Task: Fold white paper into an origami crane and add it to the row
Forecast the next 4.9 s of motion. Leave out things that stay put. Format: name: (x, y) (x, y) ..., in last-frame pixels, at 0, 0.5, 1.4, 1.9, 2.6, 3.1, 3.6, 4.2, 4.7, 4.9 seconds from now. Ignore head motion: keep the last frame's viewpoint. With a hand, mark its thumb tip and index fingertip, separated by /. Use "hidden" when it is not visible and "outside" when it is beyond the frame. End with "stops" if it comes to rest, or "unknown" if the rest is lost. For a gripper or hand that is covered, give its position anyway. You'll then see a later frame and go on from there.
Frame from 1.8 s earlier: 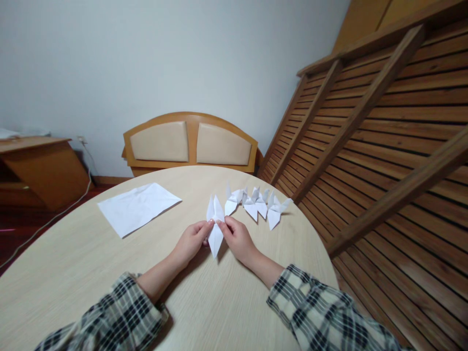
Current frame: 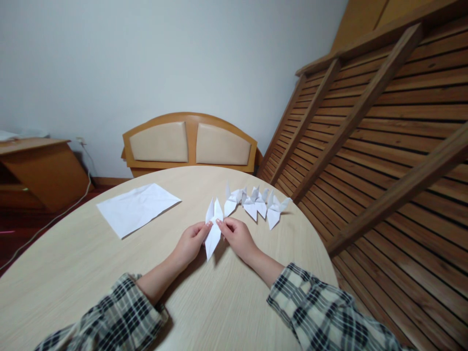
left hand: (215, 223)/(211, 237) (214, 223)/(212, 237) (217, 226)/(214, 227) (214, 222)/(213, 230) (214, 223)/(215, 229) (218, 226)/(218, 234) (218, 226)/(219, 233) (218, 226)/(218, 233) (215, 225)/(217, 228) (215, 225)/(217, 228)
right hand: (217, 220)/(225, 236) (217, 220)/(224, 235) (213, 226)/(221, 232) (215, 226)/(212, 228) (221, 222)/(227, 203) (220, 221)/(222, 205) (220, 221)/(226, 201) (229, 213)/(231, 204) (231, 213)/(228, 211) (232, 211)/(230, 208)

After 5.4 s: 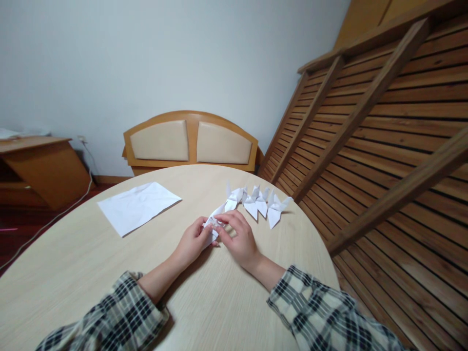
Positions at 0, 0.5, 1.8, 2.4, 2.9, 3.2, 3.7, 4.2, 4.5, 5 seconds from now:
left hand: (216, 224)/(215, 227) (216, 223)/(215, 226) (219, 228)/(215, 229) (215, 226)/(217, 223) (212, 223)/(216, 220) (208, 216)/(212, 224) (212, 220)/(213, 225) (212, 221)/(214, 224) (212, 222)/(214, 223) (207, 221)/(211, 218)
right hand: (218, 224)/(213, 218) (218, 224)/(215, 226) (219, 223)/(215, 223) (224, 226)/(212, 226) (225, 227)/(212, 227) (224, 229)/(211, 229) (224, 229)/(209, 230) (221, 226)/(216, 229) (219, 219)/(224, 222) (215, 222)/(219, 234)

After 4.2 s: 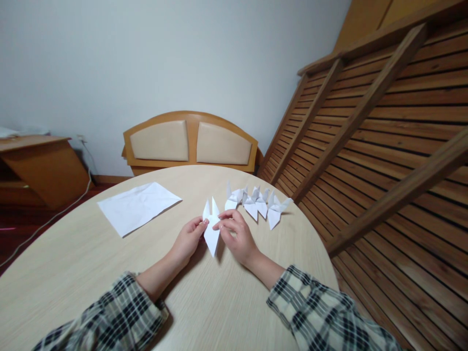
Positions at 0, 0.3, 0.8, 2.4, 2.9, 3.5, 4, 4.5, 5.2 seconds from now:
white origami paper crane: (211, 227) (213, 229) (212, 229) (215, 227) (216, 226) (222, 229) (221, 230) (216, 234) (224, 245)
right hand: (221, 226)/(216, 229) (219, 220)/(224, 223) (215, 223)/(219, 234) (214, 222)/(213, 226) (216, 219)/(215, 224) (224, 212)/(223, 227) (224, 213)/(222, 227) (220, 217)/(221, 224) (217, 218)/(216, 227)

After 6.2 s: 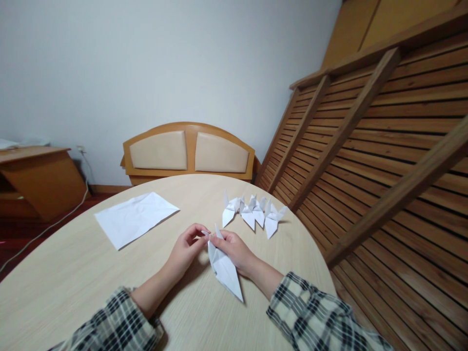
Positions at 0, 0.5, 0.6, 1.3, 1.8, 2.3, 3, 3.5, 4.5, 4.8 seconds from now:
left hand: (210, 236)/(208, 235) (210, 235)/(208, 239) (210, 236)/(209, 240) (212, 236)/(212, 240) (213, 236)/(211, 239) (215, 234)/(211, 250) (212, 234)/(211, 243) stops
right hand: (209, 237)/(208, 243) (212, 232)/(214, 243) (212, 232)/(214, 243) (213, 229)/(218, 243) (214, 231)/(218, 242) (214, 232)/(216, 240) (216, 230)/(219, 238) stops

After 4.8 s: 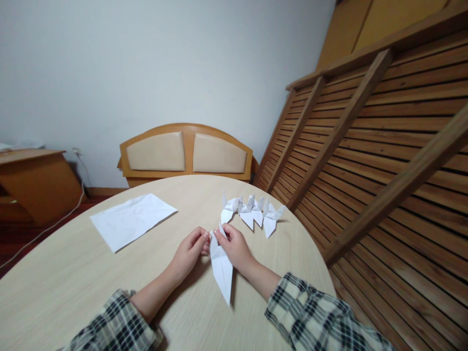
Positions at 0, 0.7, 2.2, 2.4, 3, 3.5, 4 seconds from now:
white origami paper crane: (221, 262) (207, 250) (206, 234) (204, 239) (206, 234) (216, 238) (217, 236)
left hand: (212, 234)/(209, 244) (202, 226)/(200, 238) (203, 229)/(204, 234) (203, 229)/(204, 235) (203, 230)/(203, 240) (210, 232)/(205, 247) (209, 231)/(205, 247)
right hand: (214, 231)/(219, 239) (208, 236)/(215, 243) (213, 227)/(208, 239) (213, 233)/(216, 238) (223, 220)/(221, 226) (219, 220)/(222, 234) (224, 217)/(227, 233)

